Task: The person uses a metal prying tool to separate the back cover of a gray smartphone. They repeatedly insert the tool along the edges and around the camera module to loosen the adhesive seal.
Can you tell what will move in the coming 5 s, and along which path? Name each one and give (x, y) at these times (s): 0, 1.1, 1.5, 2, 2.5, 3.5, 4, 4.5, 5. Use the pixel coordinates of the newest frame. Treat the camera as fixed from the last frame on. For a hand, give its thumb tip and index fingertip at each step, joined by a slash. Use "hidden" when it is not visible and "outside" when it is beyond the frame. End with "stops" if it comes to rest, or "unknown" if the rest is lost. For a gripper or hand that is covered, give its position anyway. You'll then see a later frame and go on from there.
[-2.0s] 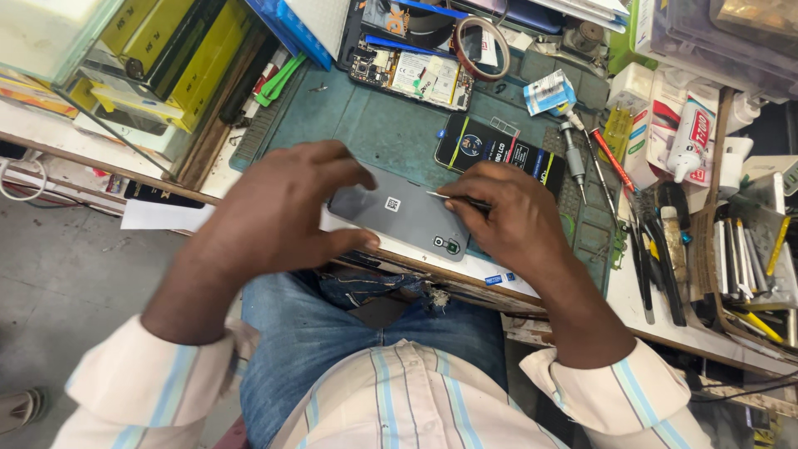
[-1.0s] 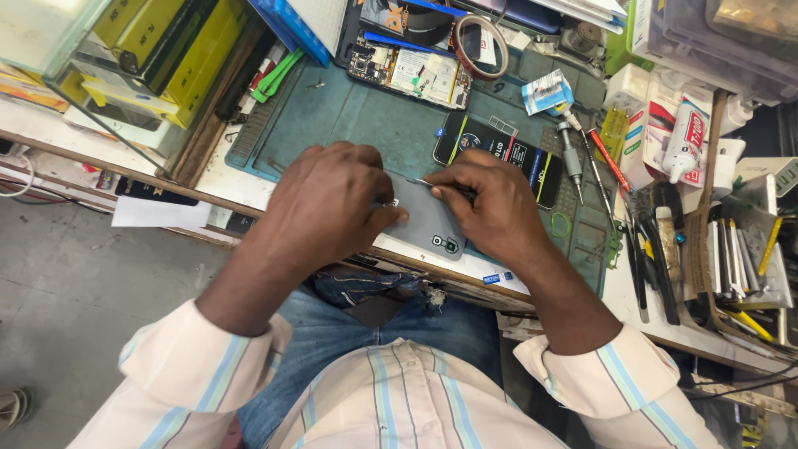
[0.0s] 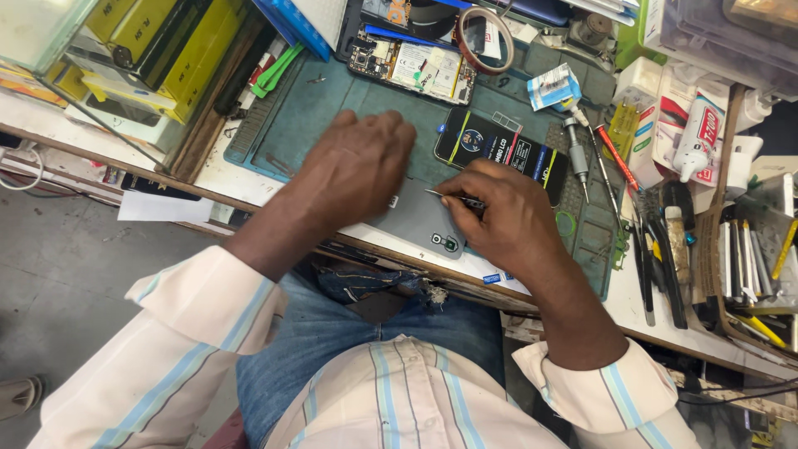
metal prying tool: (456, 198) (435, 185) (437, 185) (434, 181) (440, 181) (433, 184) (432, 184) (435, 182) (439, 180)
left hand: (397, 152)/(394, 153) (354, 194)/(351, 189) (355, 196)/(350, 190) (366, 197)/(352, 192) (406, 174)/(401, 168) (330, 223)/(310, 223) (323, 228)/(313, 219) (325, 233)/(314, 222) (318, 229)/(315, 220)
right hand: (446, 202)/(445, 191) (430, 191)/(427, 180) (432, 191)/(427, 183) (422, 183)/(420, 175) (427, 182)/(428, 170) (424, 189)/(421, 184) (423, 190)/(420, 181) (423, 187)/(421, 181) (425, 182)/(423, 177)

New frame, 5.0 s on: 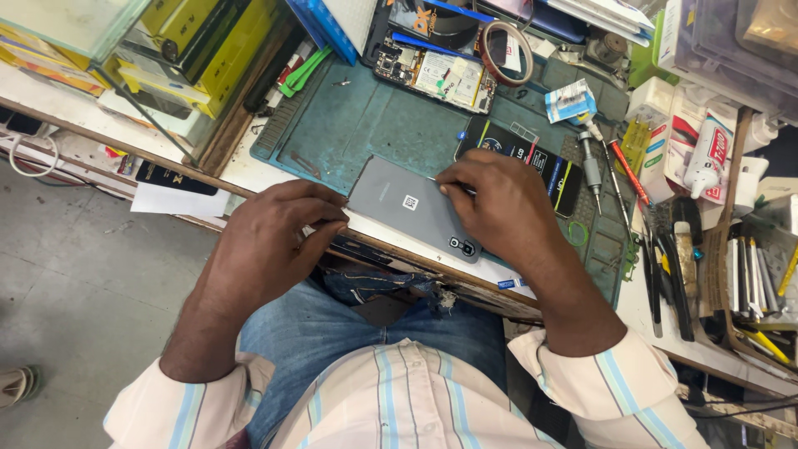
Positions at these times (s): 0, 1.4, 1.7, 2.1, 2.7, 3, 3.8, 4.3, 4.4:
gray smartphone back cover: (415, 208) (415, 208) (410, 212) (409, 218) (395, 245) (405, 238) (405, 202) (413, 238) (413, 229)
metal prying tool: (459, 186) (445, 196) (450, 251) (435, 317) (474, 219) (465, 209) (453, 196) stops
left hand: (338, 227)/(336, 218) (308, 285)/(290, 281) (383, 292)/(378, 268) (383, 227)/(372, 183) (391, 227)/(387, 186) (406, 239)/(398, 191) (421, 269)/(413, 208) (416, 271)/(414, 217) (418, 270)/(415, 218)
right hand: (445, 187)/(442, 182) (442, 205)/(439, 177) (422, 261)/(428, 231) (379, 309)/(392, 275) (482, 232)/(467, 206) (477, 219)/(461, 200) (470, 218)/(456, 198) (472, 213)/(452, 194) (470, 211)/(454, 194)

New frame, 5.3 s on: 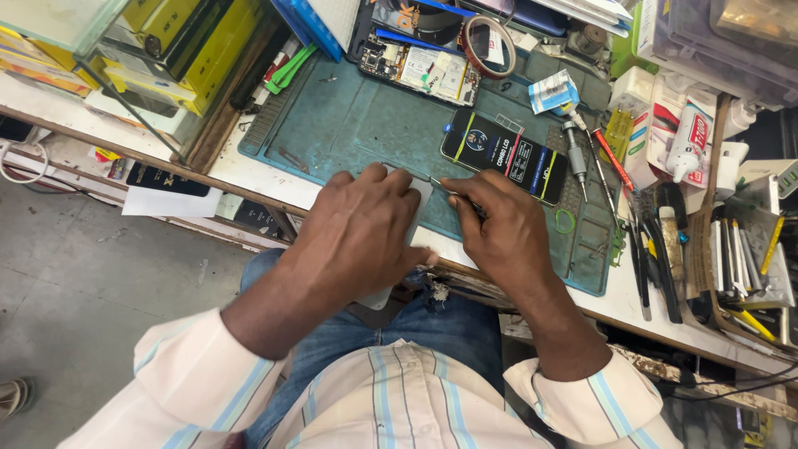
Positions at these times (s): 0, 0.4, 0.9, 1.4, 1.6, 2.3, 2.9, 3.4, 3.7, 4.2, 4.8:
metal prying tool: (459, 198) (457, 198) (456, 230) (449, 217) (452, 198) (440, 193) (443, 179) (457, 163) (454, 179) (451, 191) (448, 191)
left hand: (425, 258)/(399, 217) (430, 185)/(424, 171) (424, 180)/(428, 173) (412, 172)/(412, 168) (405, 193)/(402, 192) (400, 190)/(400, 192) (403, 199)/(395, 195) (403, 202)/(398, 195) (400, 201)/(397, 194) (395, 197)/(396, 188) (396, 196)/(397, 186)
right hand: (454, 199)/(447, 184) (456, 200)/(449, 187) (443, 248)/(443, 210) (426, 239)/(430, 200) (449, 206)/(441, 182) (451, 205)/(443, 191) (433, 185)/(445, 179) (456, 180)/(466, 178) (444, 186)/(448, 178) (459, 200)/(448, 185) (456, 198)/(447, 186)

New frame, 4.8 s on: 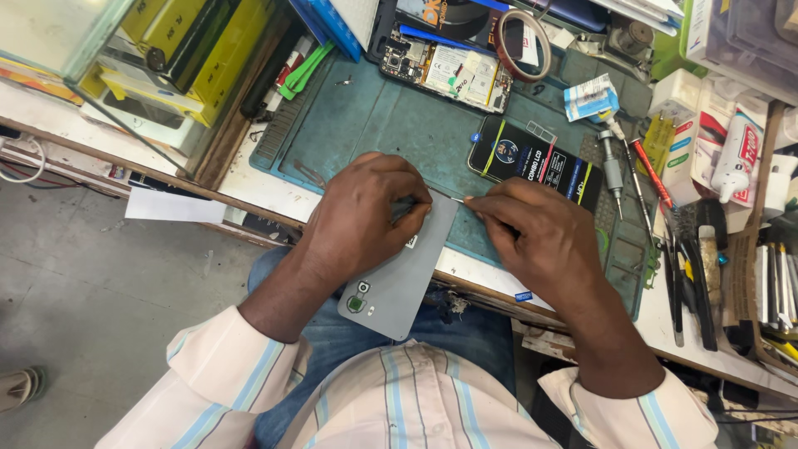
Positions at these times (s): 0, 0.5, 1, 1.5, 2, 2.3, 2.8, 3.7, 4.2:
metal prying tool: (474, 207) (471, 205) (468, 211) (463, 206) (463, 205) (469, 207) (465, 207) (487, 221) (478, 229)
left hand: (419, 211)/(420, 200) (422, 213)/(423, 202) (421, 212)/(422, 201) (423, 213)/(424, 202) (424, 210)/(425, 199) (426, 208)/(424, 198) (434, 203)/(431, 195) (452, 194)/(449, 190) (431, 166)/(424, 169)
right hand: (481, 215)/(473, 202) (475, 213)/(466, 198) (477, 221)/(469, 206) (472, 216)/(463, 203) (473, 215)/(463, 204) (478, 215)/(470, 201) (475, 215)/(467, 205) (477, 227)/(477, 209) (454, 239)/(458, 211)

